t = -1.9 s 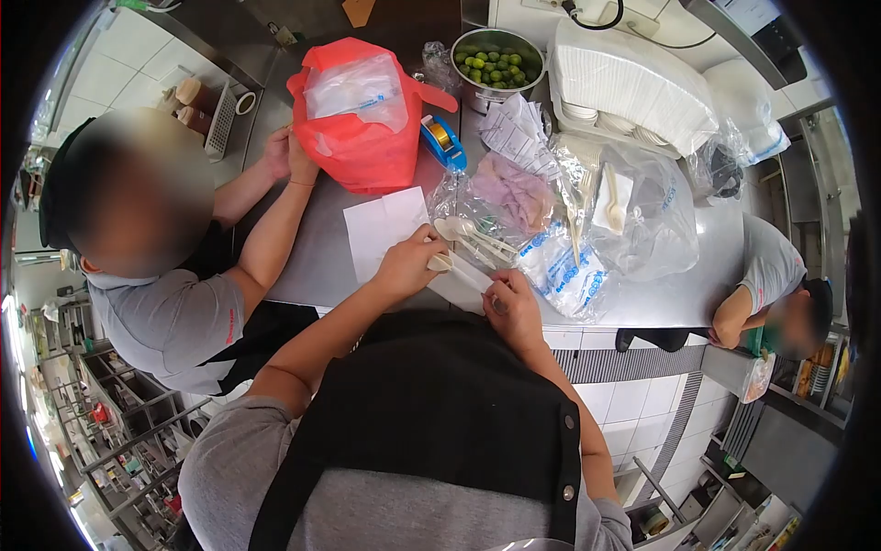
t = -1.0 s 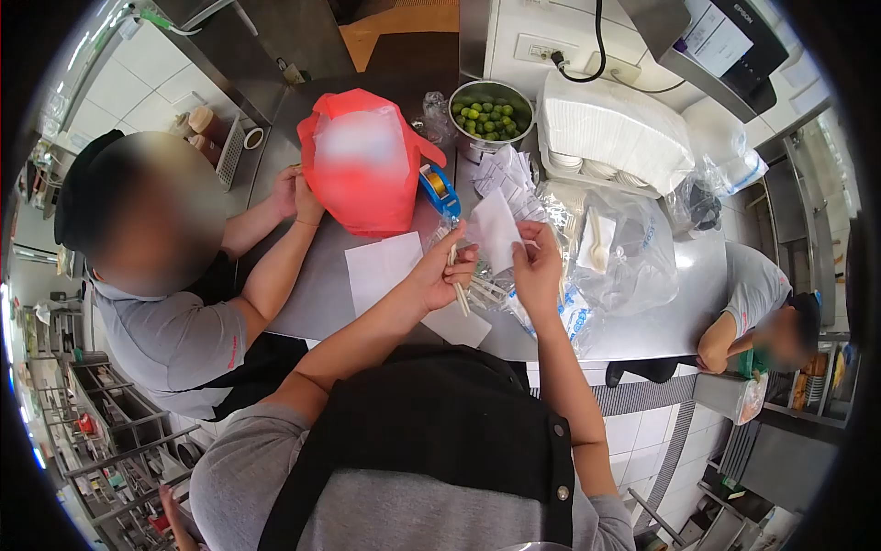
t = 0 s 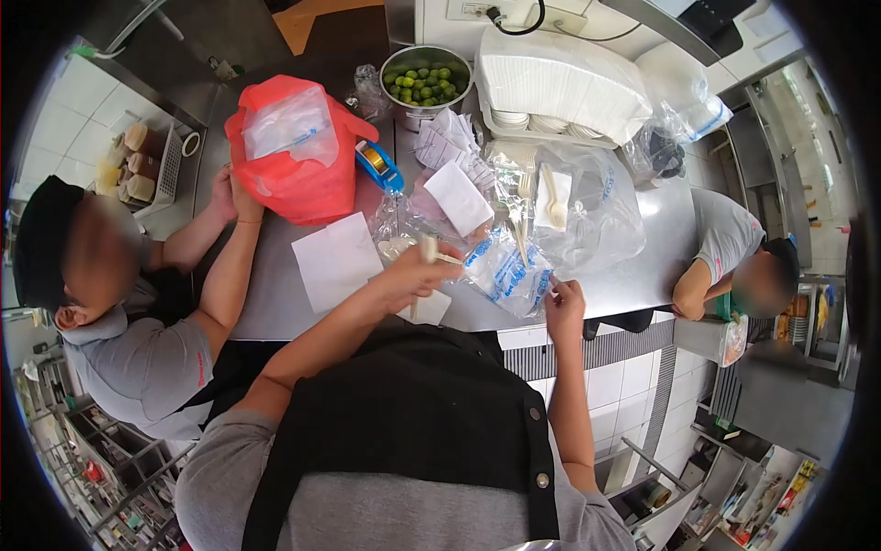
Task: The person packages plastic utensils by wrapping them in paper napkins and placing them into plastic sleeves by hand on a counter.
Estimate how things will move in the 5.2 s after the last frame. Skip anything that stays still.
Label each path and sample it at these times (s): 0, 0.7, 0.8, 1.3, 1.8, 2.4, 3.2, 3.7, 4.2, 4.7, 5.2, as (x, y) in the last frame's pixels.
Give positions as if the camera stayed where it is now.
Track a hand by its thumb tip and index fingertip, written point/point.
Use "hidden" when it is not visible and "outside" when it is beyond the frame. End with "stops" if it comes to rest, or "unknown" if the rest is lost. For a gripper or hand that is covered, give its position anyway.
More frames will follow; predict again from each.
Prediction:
folded white paper napkin: (458, 198) (458, 198) (458, 198) (421, 243) (416, 248) (376, 242) stops
cream plastic spoon and fork set: (425, 262) (430, 273) (437, 278) (373, 218) (396, 220) (481, 316) (487, 324) (423, 215) (402, 205) (385, 205) (366, 257)
clear plastic sleeve with blue print: hidden hidden hidden hidden hidden (520, 279) (586, 283) (498, 226) (457, 242) (411, 249) (388, 286)
left hand: (458, 267)/(458, 258) (445, 302)/(450, 277) (449, 307)/(456, 280) (398, 218)/(390, 222) (407, 222)/(395, 197) (467, 311)/(485, 304) (471, 319)/(476, 314) (476, 252)/(425, 160) (442, 222)/(431, 218) (394, 206)/(381, 192) (387, 272)/(374, 271)
right hand: (550, 295)/(551, 282) (504, 218)/(511, 197) (476, 199)/(480, 175) (449, 193)/(449, 185) (461, 206)/(456, 198) (543, 298)/(547, 291) (650, 256)/(648, 256) (529, 189)/(529, 187) (526, 216)/(498, 222) (458, 233)/(456, 231) (426, 282)/(430, 275)

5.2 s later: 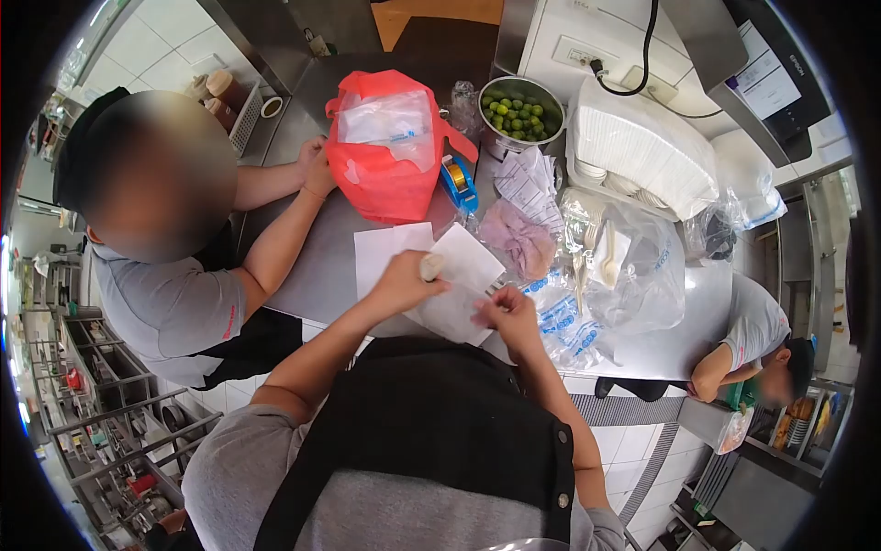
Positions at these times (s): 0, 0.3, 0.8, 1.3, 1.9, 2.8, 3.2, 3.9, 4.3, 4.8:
folded white paper napkin: (468, 259) (472, 262) (533, 245) (548, 315) (565, 316) (605, 315) (599, 312) (582, 246) (601, 211) (540, 234)
cream plastic spoon and fork set: (431, 267) (422, 254) (461, 249) (499, 252) (507, 260) (549, 264) (575, 260) (625, 334) (578, 290) (469, 197)
clear plastic sleeve with blue print: (443, 300) (428, 295) (439, 271) (449, 269) (490, 287) (522, 293) (537, 292) (577, 241) (607, 226) (555, 251)
left hand: (447, 287)/(435, 283) (431, 261)/(423, 251) (479, 269)/(476, 257) (505, 276)/(509, 254) (502, 273)/(532, 253) (538, 291)/(561, 272) (558, 291)/(592, 274) (598, 318)/(619, 310) (595, 292)/(615, 258) (510, 205)/(499, 208)
right hand: (479, 306)/(484, 300) (496, 272)/(510, 260) (536, 261)/(539, 256) (549, 315)/(540, 305) (581, 324)/(571, 315) (596, 327)/(598, 300) (593, 322)/(595, 298) (565, 289)/(575, 262) (594, 246)/(608, 213) (570, 264)/(571, 242)

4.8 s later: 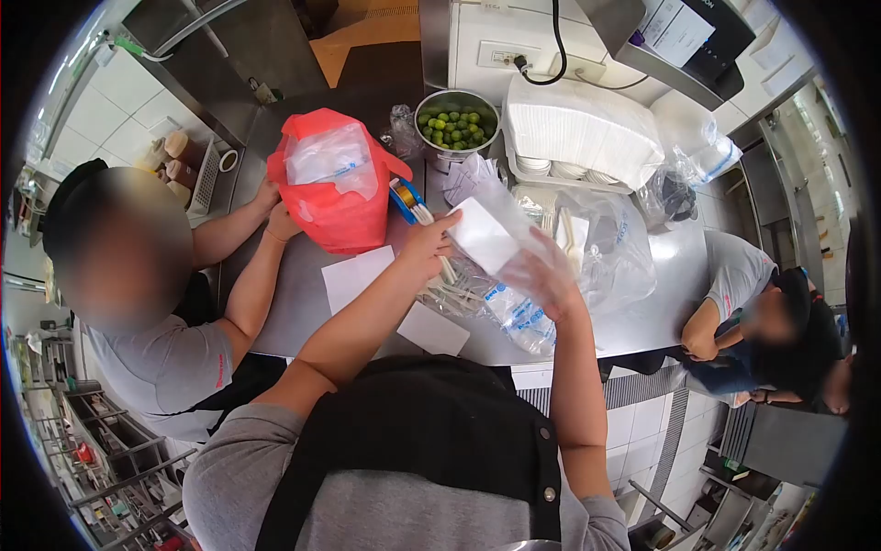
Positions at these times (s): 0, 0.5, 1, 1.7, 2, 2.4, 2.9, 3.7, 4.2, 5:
folded white paper napkin: (483, 234) (462, 242) (462, 242) (462, 242) (462, 242) (462, 242) (470, 247) (474, 248) (475, 251) (491, 227)
cream plastic spoon and fork set: (418, 214) (403, 257) (498, 269) (627, 284) (552, 285) (548, 275) (509, 266) (482, 259) (477, 260) (493, 235)
clear plastic sleeve with blue print: (509, 248) (495, 255) (495, 255) (491, 252) (485, 252) (486, 251) (492, 251) (492, 252) (509, 259) (519, 248)
left hand: (458, 214)/(449, 218) (425, 235)/(414, 232) (497, 224)/(502, 246) (548, 283)/(553, 267) (532, 256)/(539, 245) (530, 271)/(552, 250) (540, 302)/(559, 272) (533, 287)/(553, 255) (469, 216)/(460, 206) (459, 183)/(460, 186)
right hand: (526, 257)/(524, 236) (604, 280)/(615, 266) (523, 299)/(524, 283) (636, 318)/(639, 309) (569, 315)/(569, 308) (560, 296)/(562, 288) (545, 290)/(540, 285) (525, 274)/(530, 273) (546, 283)/(543, 274) (575, 277)/(584, 272)

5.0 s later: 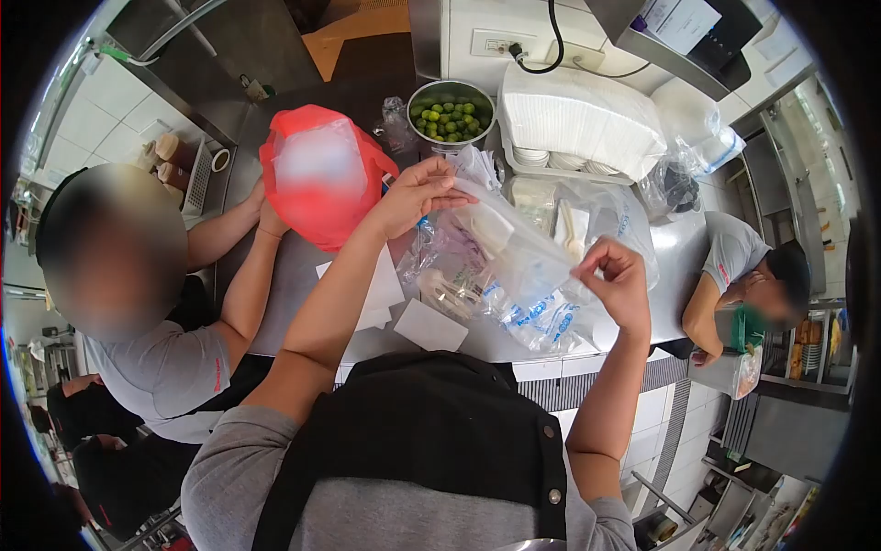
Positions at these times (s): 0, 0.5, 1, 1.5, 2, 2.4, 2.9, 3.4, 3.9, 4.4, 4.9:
folded white paper napkin: (485, 225) (478, 242) (495, 252) (510, 261) (525, 270) (516, 274) (512, 268) (530, 263) (546, 243) (412, 227) (335, 238)
cream plastic spoon and fork set: (487, 231) hidden hidden hidden (518, 274) (510, 277) (506, 271) (526, 268) (546, 246) (413, 231) (335, 241)
clear plastic sleeve with blue print: (515, 245) (489, 256) (535, 242) (550, 232) (530, 296) (526, 293) (517, 295) (540, 295) (555, 286) (420, 240) (348, 274)
left hand: (451, 178)/(453, 181) (440, 201)/(445, 202) (411, 149)/(430, 146) (469, 184)/(478, 184) (491, 266)/(492, 264) (492, 255)/(486, 253) (496, 255)/(490, 252) (498, 246)/(497, 238) (510, 262)/(508, 248) (430, 244)/(423, 216) (347, 261)/(342, 231)
right hand: (574, 274)/(583, 270) (452, 313)/(490, 246) (498, 281)/(506, 232) (585, 270)/(596, 244) (560, 342)/(562, 334) (560, 335)/(563, 339) (513, 267)/(531, 258) (544, 276)/(553, 279) (562, 260)/(573, 267) (458, 289)/(462, 276) (409, 197)/(417, 206)

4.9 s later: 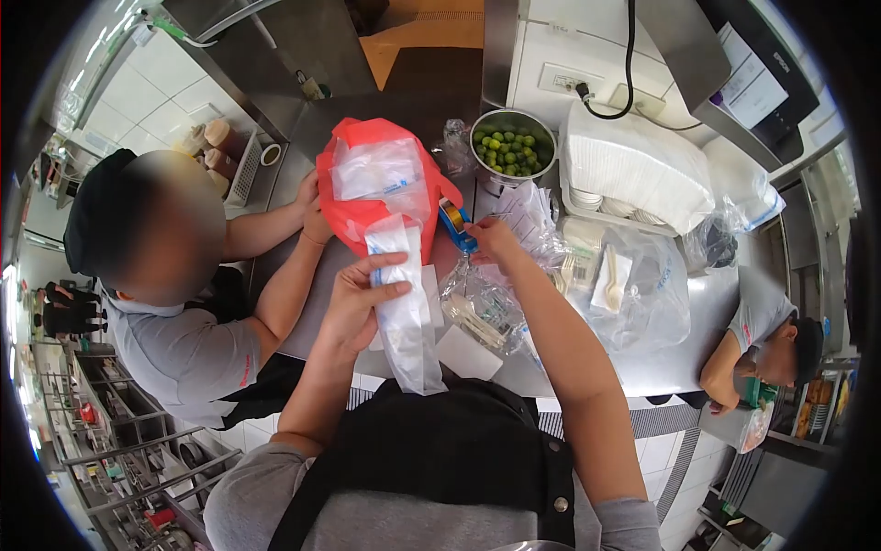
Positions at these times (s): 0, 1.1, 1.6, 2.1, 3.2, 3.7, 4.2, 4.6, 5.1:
folded white paper napkin: (395, 262) (437, 270) (455, 244) (491, 256) (538, 272) (521, 287) (539, 275) (556, 261) (556, 269)
cream plastic spoon and fork set: (395, 266) (437, 273) (455, 249) (491, 260) (538, 275) (521, 290) (539, 278) (556, 264) (556, 272)
clear plastic sleeve with blue print: (403, 300) (435, 301) (451, 287) (482, 299) (528, 315) (512, 319) (532, 294) (553, 270) (552, 278)
left hand: (406, 288)/(403, 256) (449, 298)/(450, 265) (473, 275)/(472, 235) (508, 299)/(514, 249) (543, 318)/(554, 264) (522, 304)/(538, 275) (512, 312)/(527, 309) (516, 318)/(542, 303) (526, 322)/(525, 314)
right hand: (463, 224)/(469, 233) (472, 243)/(477, 245) (533, 253)/(530, 247) (524, 279)/(549, 197) (556, 282)/(553, 296) (530, 330)/(526, 300) (521, 346)/(511, 331) (549, 303)/(552, 295) (541, 294)/(542, 293)

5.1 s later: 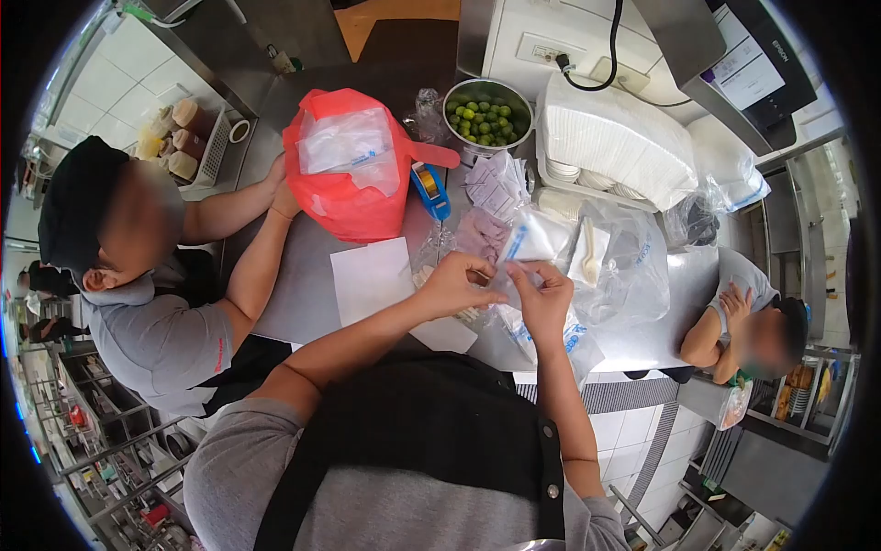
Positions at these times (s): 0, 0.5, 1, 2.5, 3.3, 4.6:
folded white paper napkin: (531, 241) (525, 233) (519, 243) (434, 276) (451, 201) (497, 256)
cream plastic spoon and fork set: (531, 244) (525, 236) (519, 246) (434, 276) (451, 204) (497, 257)
clear plastic sleeve with blue print: (527, 251) (523, 241) (518, 249) (434, 276) (451, 204) (497, 257)
left hand: (500, 296)/(499, 288) (501, 265)/(507, 269) (498, 270)/(502, 278) (411, 286)/(406, 275) (436, 211)/(432, 212) (485, 258)/(481, 256)
right hand: (516, 267)/(517, 266) (507, 288)/(517, 282) (520, 261)/(528, 269) (440, 197)/(440, 201) (515, 229)/(513, 216) (534, 239)/(561, 211)

